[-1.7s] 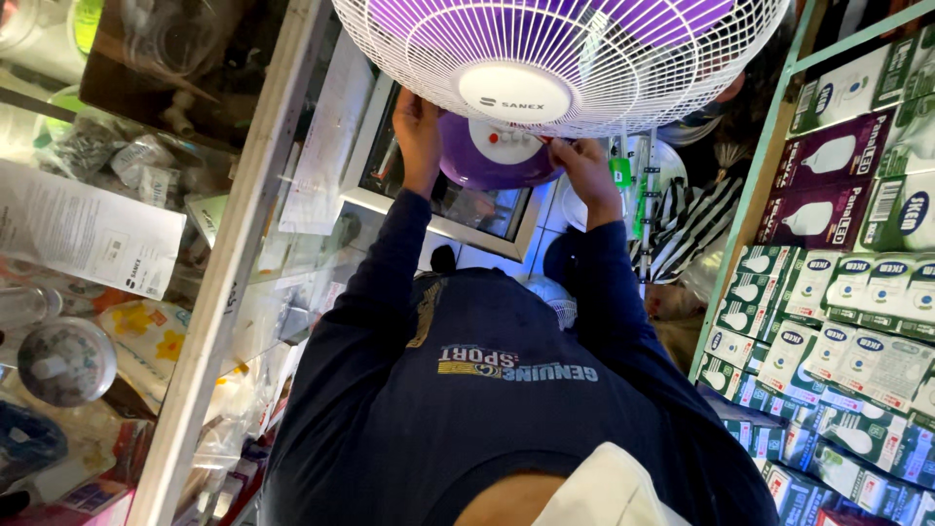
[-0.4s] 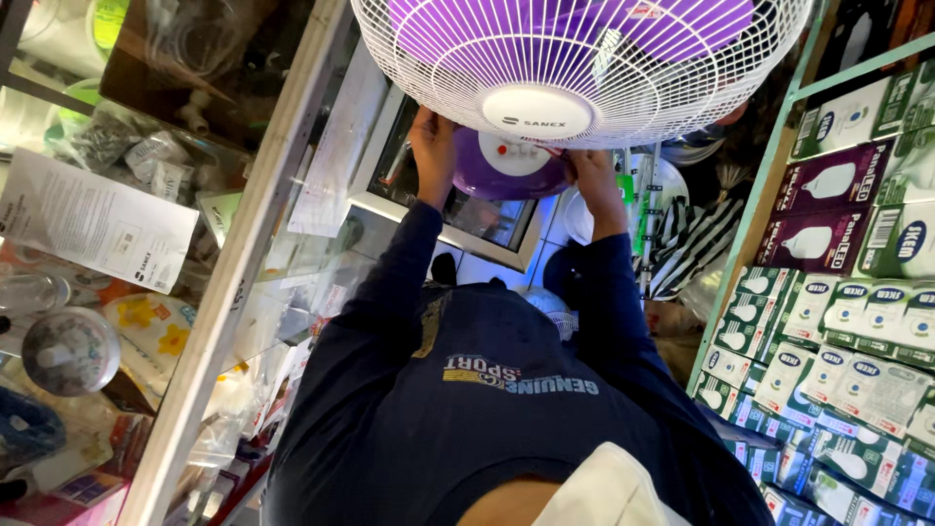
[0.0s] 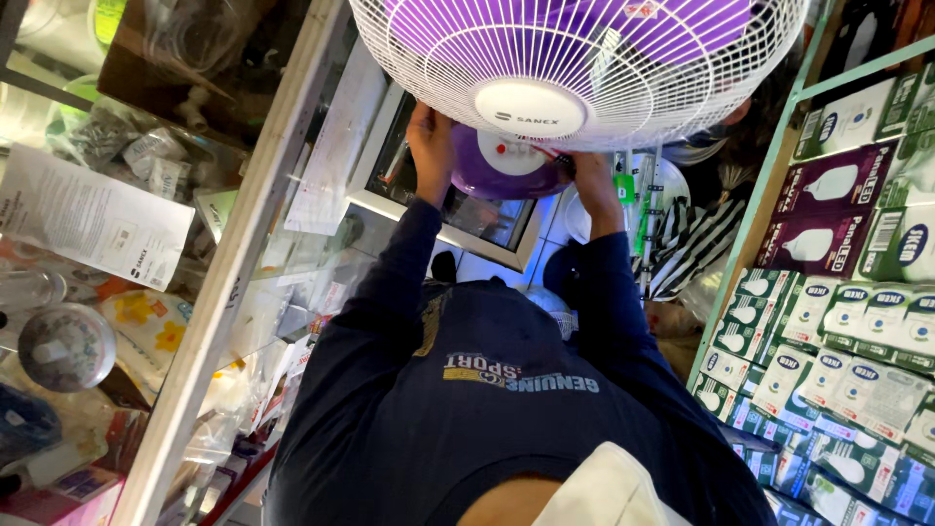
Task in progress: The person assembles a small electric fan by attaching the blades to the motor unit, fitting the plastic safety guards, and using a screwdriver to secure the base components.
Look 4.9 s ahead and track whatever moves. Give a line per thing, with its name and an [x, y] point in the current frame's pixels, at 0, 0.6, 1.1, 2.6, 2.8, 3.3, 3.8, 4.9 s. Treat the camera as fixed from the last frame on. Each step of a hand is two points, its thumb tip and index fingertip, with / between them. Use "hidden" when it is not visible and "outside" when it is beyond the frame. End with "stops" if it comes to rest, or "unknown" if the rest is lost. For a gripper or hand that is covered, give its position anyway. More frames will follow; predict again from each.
purple and white desk fan: [549, 70] [541, 70] [539, 68] [539, 64] [539, 63] [542, 62] [549, 84] [552, 96]

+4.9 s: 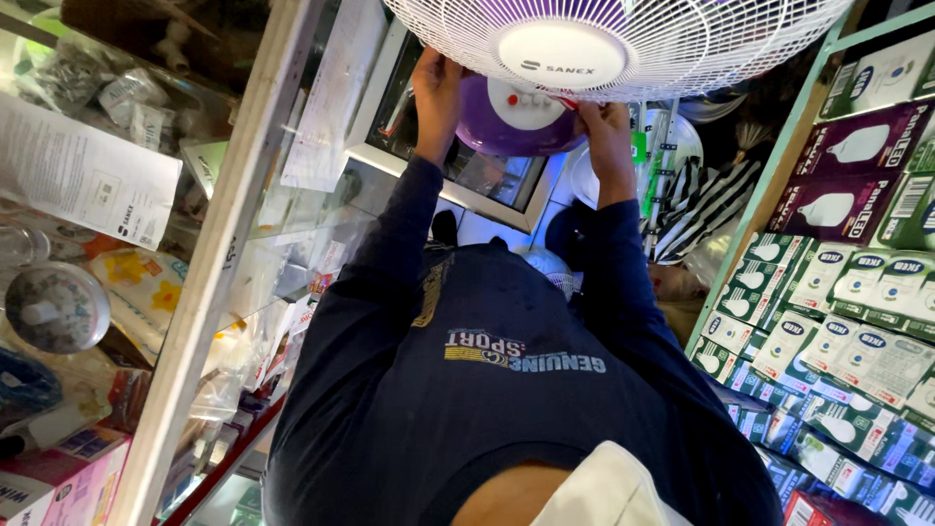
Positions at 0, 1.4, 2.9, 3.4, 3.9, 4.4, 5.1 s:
purple and white desk fan: [567, 37] [557, 40] [487, 74] [505, 54] [504, 5] outside outside
screwdriver with flag-patterned handle: [570, 105] [458, 144] [433, 178] stops
left hand: [455, 52]/[462, 43] [390, 119]/[393, 112] [415, 38]/[387, 7] [410, 51]/[371, 3] [378, 53]/[374, 29] [379, 45]/[366, 21] [423, 31]/[421, 12]
right hand: [583, 98]/[580, 100] [472, 157]/[477, 138] unknown

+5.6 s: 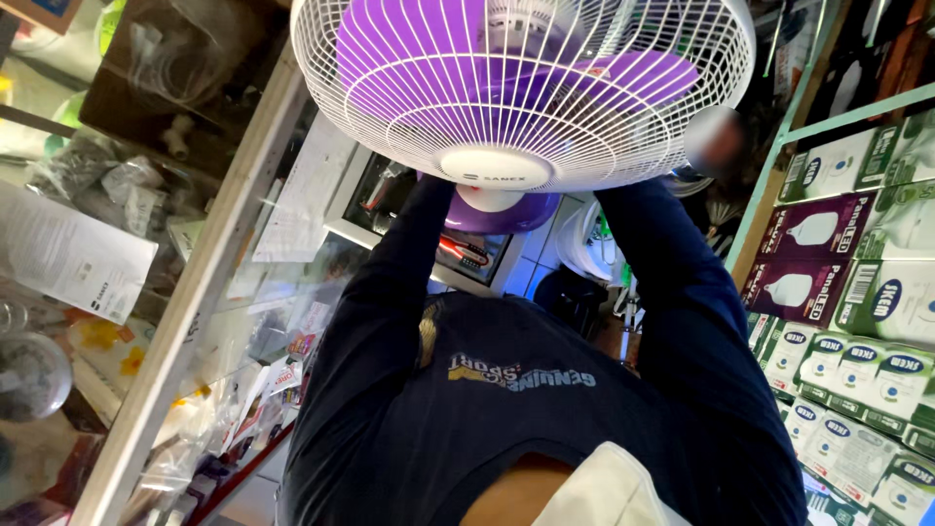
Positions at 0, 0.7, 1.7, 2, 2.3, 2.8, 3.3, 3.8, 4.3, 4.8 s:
purple and white desk fan: [511, 99] [504, 97] [506, 101] [496, 108] [491, 112] [511, 122] [568, 110] [579, 101] [507, 108] [493, 125]
left hand: [473, 136]/[469, 123] [470, 132]/[467, 120] [473, 130]/[470, 121] [473, 133]/[469, 124] [446, 146]/[430, 139] [488, 216]/[450, 185] [481, 206]/[439, 184] [483, 208]/[453, 183] [485, 211]/[446, 181] [487, 204]/[456, 175]
right hand: [592, 76]/[598, 63] [594, 76]/[602, 63] [593, 75]/[604, 61] [592, 75]/[604, 60] [576, 75]/[587, 58] [555, 75]/[566, 57] [557, 77]/[571, 59] [551, 82]/[567, 64] [546, 63]/[574, 52] [525, 82]/[569, 65]

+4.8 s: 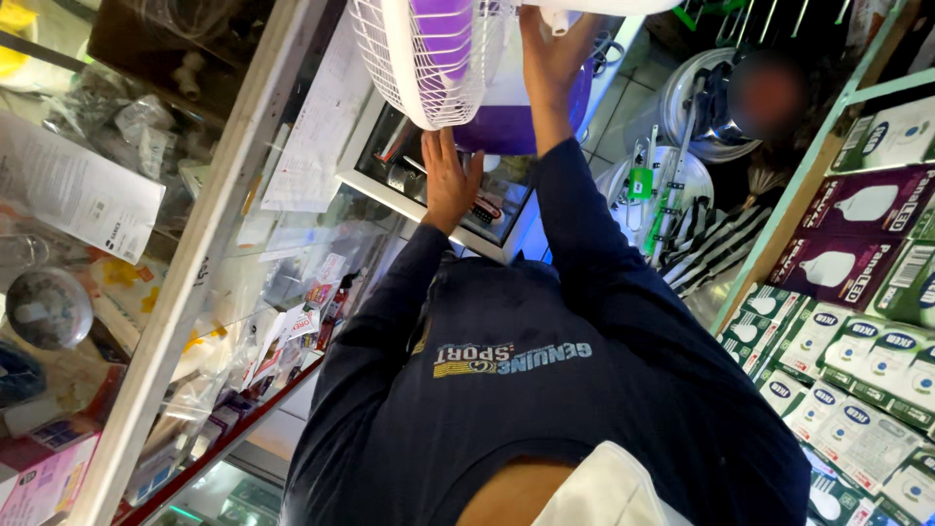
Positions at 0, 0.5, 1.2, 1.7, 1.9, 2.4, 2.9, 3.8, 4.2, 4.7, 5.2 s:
purple and white desk fan: [489, 58] [472, 59] [506, 46] [492, 53] [475, 44] [468, 40] [480, 47] [492, 52] [512, 61] [489, 45] [503, 60]
left hand: [481, 151]/[447, 117] [529, 81]/[519, 31] [513, 71]/[507, 26] [514, 68]/[507, 25] [490, 75]/[490, 34] [468, 37]/[479, 2] [461, 12]/outside outside outside outside [469, 2]/outside
right hand: [528, 6]/outside [581, 30]/[543, 39] [606, 46]/[585, 58] [581, 44]/[584, 62] [577, 46]/[589, 60] [572, 46]/[582, 65] unknown

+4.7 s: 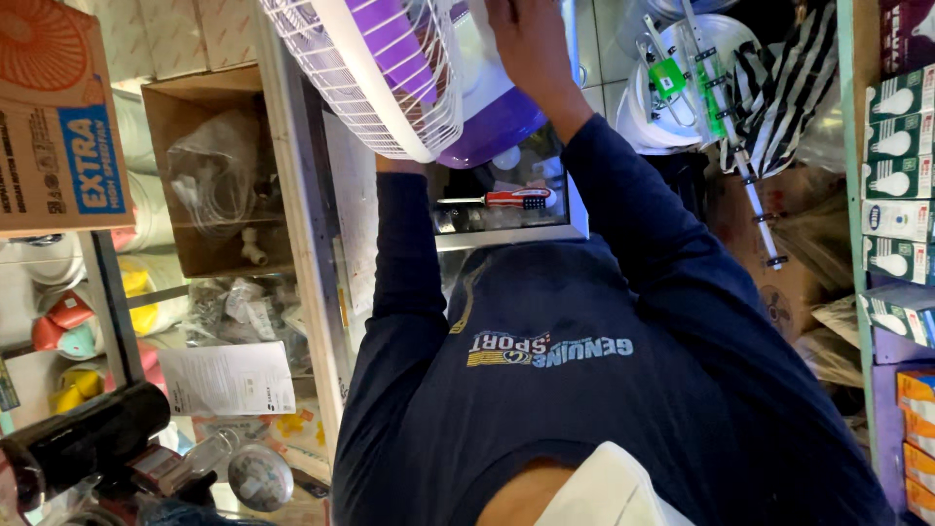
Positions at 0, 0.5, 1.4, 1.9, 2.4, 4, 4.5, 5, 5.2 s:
purple and white desk fan: [424, 70] [443, 72] [443, 75] [437, 73] [452, 68] [465, 103] [464, 105] [464, 100] [467, 78]
left hand: [382, 49]/[384, 18] [388, 50]/[392, 20] [393, 49]/[398, 21] [399, 52]/[406, 26] [399, 55]/[408, 30] [400, 71]/[412, 49] [402, 76]/[416, 57] [397, 75]/[411, 54] [393, 59]/[401, 36]
right hand: outside/[497, 12] outside/[505, 13] [494, 12]/[512, 9] outside/[501, 31] outside/[510, 34] unknown

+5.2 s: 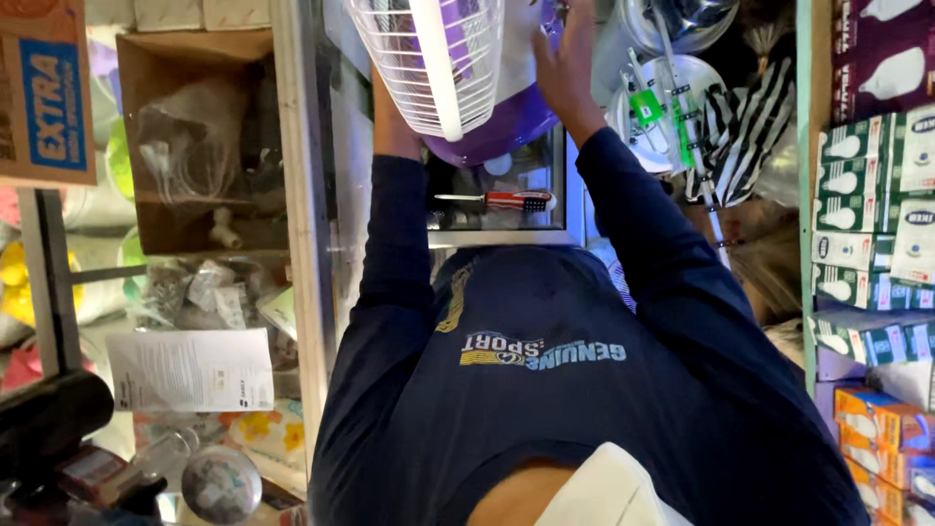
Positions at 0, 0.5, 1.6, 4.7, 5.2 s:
purple and white desk fan: [470, 66] [490, 55] [536, 17] [420, 27] [399, 22]
left hand: [396, 37]/[405, 15] [389, 30]/[419, 1] [495, 157]/[467, 101] [202, 18]/outside [193, 26]/outside
right hand: [538, 29]/outside [504, 9]/outside outside unknown

